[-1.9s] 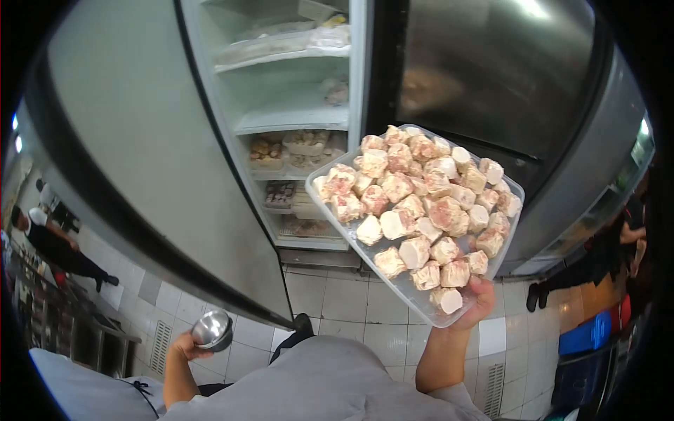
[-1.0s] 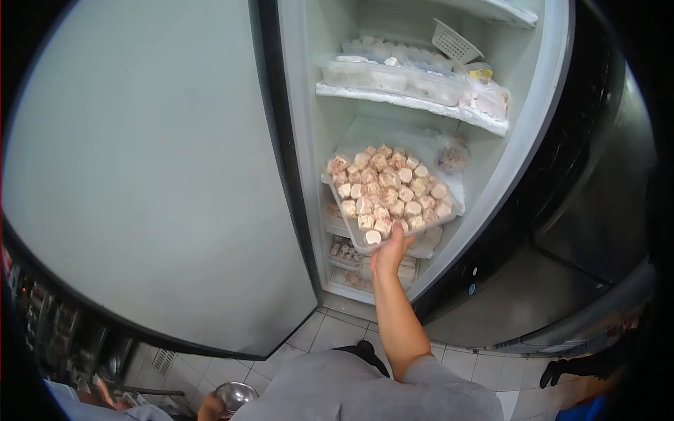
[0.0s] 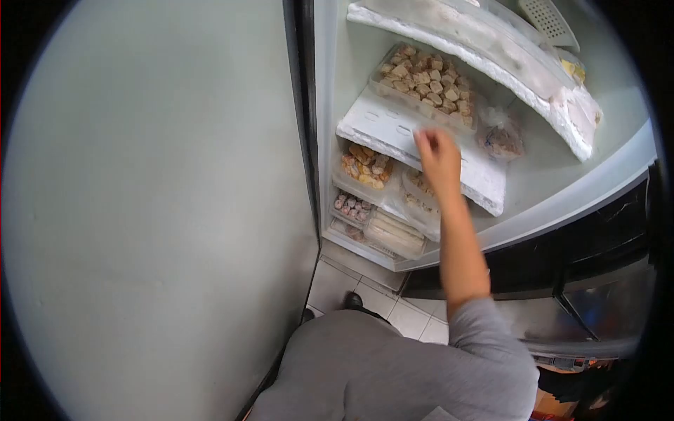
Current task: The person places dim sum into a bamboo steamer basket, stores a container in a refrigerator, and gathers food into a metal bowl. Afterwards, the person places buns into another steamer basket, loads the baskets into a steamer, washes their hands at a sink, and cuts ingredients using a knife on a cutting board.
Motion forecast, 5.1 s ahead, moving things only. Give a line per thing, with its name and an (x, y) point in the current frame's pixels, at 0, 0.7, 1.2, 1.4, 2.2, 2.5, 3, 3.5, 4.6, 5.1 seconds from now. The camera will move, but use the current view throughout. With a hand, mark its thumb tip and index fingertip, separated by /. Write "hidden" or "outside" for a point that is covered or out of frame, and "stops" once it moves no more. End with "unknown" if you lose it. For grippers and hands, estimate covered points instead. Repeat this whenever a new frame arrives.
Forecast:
clear tub of pale dumplings: (419, 196) (431, 201) (393, 256) (399, 237) (425, 131) stops
small steel bowl: hidden hidden hidden (255, 350) hidden hidden (334, 310) (435, 296) (443, 245) (441, 251)
handful of pale dumplings: hidden hidden hidden hidden hidden hidden hidden hidden (454, 120) (436, 263)
left hand: (245, 364)/(245, 361) (239, 348)/(240, 345) (240, 347)/(241, 344) (240, 348)/(241, 346) (266, 364)/(263, 358) (275, 352)/(274, 345) (315, 314)/(314, 288) (462, 180)/(456, 143) (457, 117)/(455, 109) (448, 149)/(445, 134)
right hand: (416, 138)/(420, 142) (435, 222)/(426, 212) (435, 311)/(425, 285) (461, 290)/(444, 263) (400, 235)/(425, 211) (379, 313)/(392, 289) (412, 324)/(414, 310) (444, 311)/(439, 302) (449, 269)/(443, 256) (446, 273)/(442, 259)

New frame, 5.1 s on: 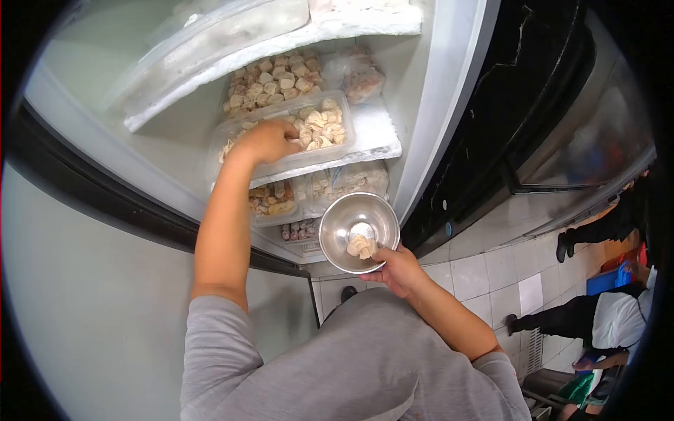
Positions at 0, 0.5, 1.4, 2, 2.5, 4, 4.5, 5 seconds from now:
gray freezer door: (111, 305) (111, 305) (111, 305) (111, 305) (111, 305) (239, 166) (287, 175) (287, 175)
gray refrigerator door with brass handle: hidden hidden hidden hidden hidden (78, 250) (86, 250) (88, 324)
small steel bowl: (359, 233) (365, 231) (367, 247) (392, 230) (397, 298) (496, 311) (441, 359) (320, 341)
small steel bowl: hidden hidden (302, 201) (363, 258) (394, 293) (492, 306) (439, 355) (318, 337)
handful of pale dumplings: (361, 246) (368, 247) (371, 258) hidden hidden hidden hidden hidden
handful of pale dumplings: (302, 135) (325, 157) (361, 242) hidden hidden hidden hidden hidden
left hand: (297, 142)/(291, 129) (323, 138)/(331, 139) (271, 203)/(269, 184) (331, 220)/(324, 204) (325, 318)/(311, 294) (193, 315)/(187, 307) (70, 224)/(89, 211) (78, 378)/(79, 362)
right hand: (373, 251)/(370, 236) (380, 252)/(376, 236) (386, 264)/(377, 243) (381, 258)/(382, 250) (414, 292)/(408, 286) (504, 315)/(500, 307) (448, 368)/(444, 356) (333, 344)/(331, 335)

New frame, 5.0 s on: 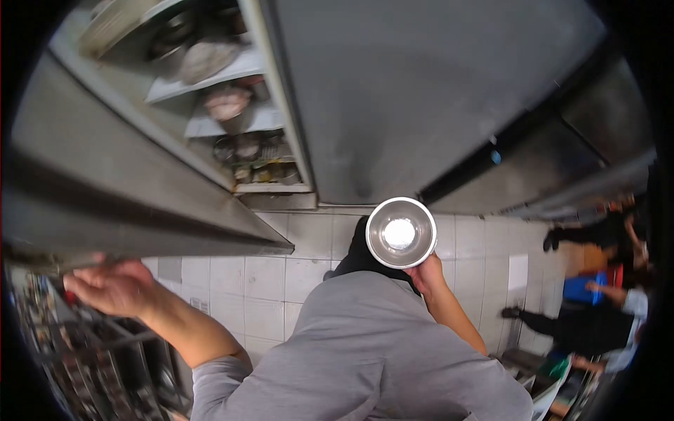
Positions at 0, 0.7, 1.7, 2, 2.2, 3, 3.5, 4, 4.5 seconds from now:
gray refrigerator door with brass handle: (116, 184) (204, 192) stops
small steel bowl: (401, 237) (308, 182) (300, 214) (312, 217) (315, 216) (307, 213) (289, 193) (286, 189) (283, 189)
small steel bowl: (400, 233) (304, 181) (298, 213) (305, 222) (309, 220) (303, 214) (284, 194) (280, 189) (281, 188)
left hand: (71, 282)/(81, 249) (212, 301)/(223, 308) (265, 129)/(264, 124) (253, 92)/(250, 87) (253, 101)/(250, 99) (243, 94)/(243, 92) (277, 172)/(278, 169) (276, 172)/(277, 171) (272, 167)/(275, 169)
right hand: (418, 239)/(411, 233) (318, 177)/(314, 176) (307, 213)/(307, 211) (314, 223)/(316, 220) (317, 222)/(320, 219) (311, 217)/(313, 214) (293, 195)/(294, 190) (290, 191)/(291, 186) (289, 190)/(289, 186)

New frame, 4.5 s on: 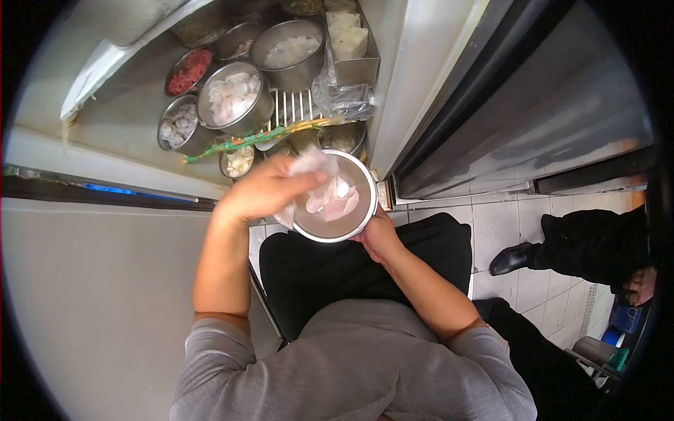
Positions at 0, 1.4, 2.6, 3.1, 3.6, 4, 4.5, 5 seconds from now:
small steel bowl: (337, 198) (347, 235) hidden hidden hidden hidden hidden (634, 278)
small steel bowl: (332, 196) (345, 228) hidden hidden hidden hidden hidden (635, 286)
pale pink raw fish slices: (326, 189) (345, 225) hidden hidden hidden hidden hidden (605, 271)
left hand: (314, 158)/(322, 162) (184, 5)/outside unknown
right hand: (354, 203)/(350, 190) (366, 232)/(362, 221) unknown

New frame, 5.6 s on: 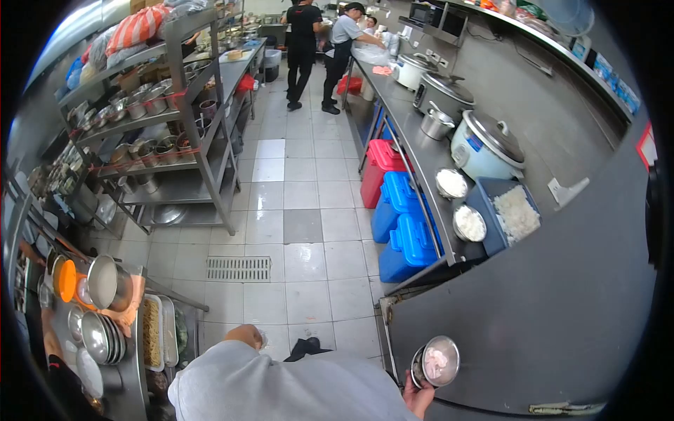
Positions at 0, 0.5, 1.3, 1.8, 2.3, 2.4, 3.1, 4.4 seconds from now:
small steel bowl: (423, 372) (393, 264) (301, 100) (306, 86) (277, 59) (267, 58) (232, 53) (232, 53)
small steel bowl: (440, 360) (399, 251) (301, 98) (305, 85) (274, 59) (263, 59) (228, 55) (228, 55)
pale pink raw fish slices: (435, 362) (397, 257) (301, 105) (306, 91) (274, 63) (263, 62) hidden (229, 56)
clear plastic bun bag: (259, 338) (266, 278) (258, 142) (259, 94) (245, 71) (241, 65) (245, 42) (241, 50)
left hand: (259, 347)/(255, 336) (270, 275)/(257, 270) (243, 212)/(241, 218) (256, 90)/(255, 92) (241, 67)/(241, 70) (238, 60)/(237, 63) (247, 39)/(242, 40) (234, 13)/(229, 11)
right hand: (426, 376)/(425, 366) (405, 268)/(398, 264) (309, 105)/(304, 108) (312, 91)/(309, 94) (279, 59)/(277, 61) (269, 59)/(268, 61) (245, 40)/(242, 44) (244, 48)/(238, 49)

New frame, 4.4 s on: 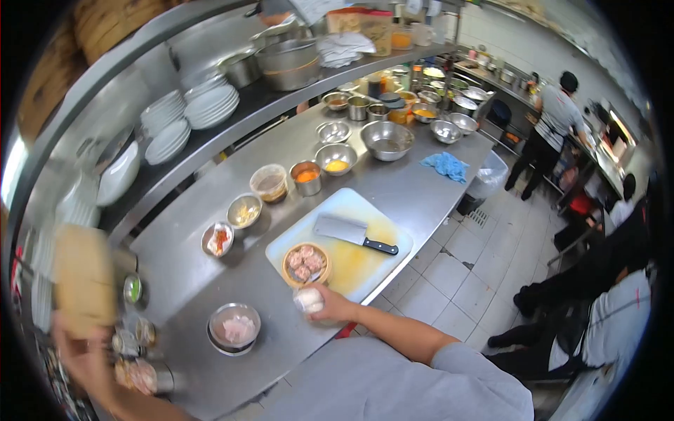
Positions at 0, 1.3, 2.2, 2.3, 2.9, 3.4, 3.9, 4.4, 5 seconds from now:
clear plastic bun bag: (309, 301) (315, 277) hidden hidden hidden hidden hidden hidden hidden
white bun: hidden hidden (320, 297) (319, 297) (310, 305) (295, 306) (316, 302) (314, 299) (300, 293)
white bun: hidden hidden (328, 287) (327, 288) (326, 288) (337, 269) (322, 283) stops
bamboo steamer basket: (84, 279) (321, 298) stops
left hand: (94, 324)/(72, 299) (316, 282)/(299, 271) (328, 306)/(311, 282) (325, 307)/(309, 283) (315, 315)/(307, 288) (304, 316)/(297, 286) (313, 308)/(312, 302) (309, 306)/(308, 285) (311, 304)/(295, 296)
right hand: (310, 314)/(307, 286) (322, 268)/(315, 255) (339, 293)/(321, 276) (336, 297)/(318, 278) (329, 299)/(315, 278) (336, 281)/(328, 260) (330, 294)/(317, 282) (332, 306)/(329, 282) (331, 303)/(332, 285)

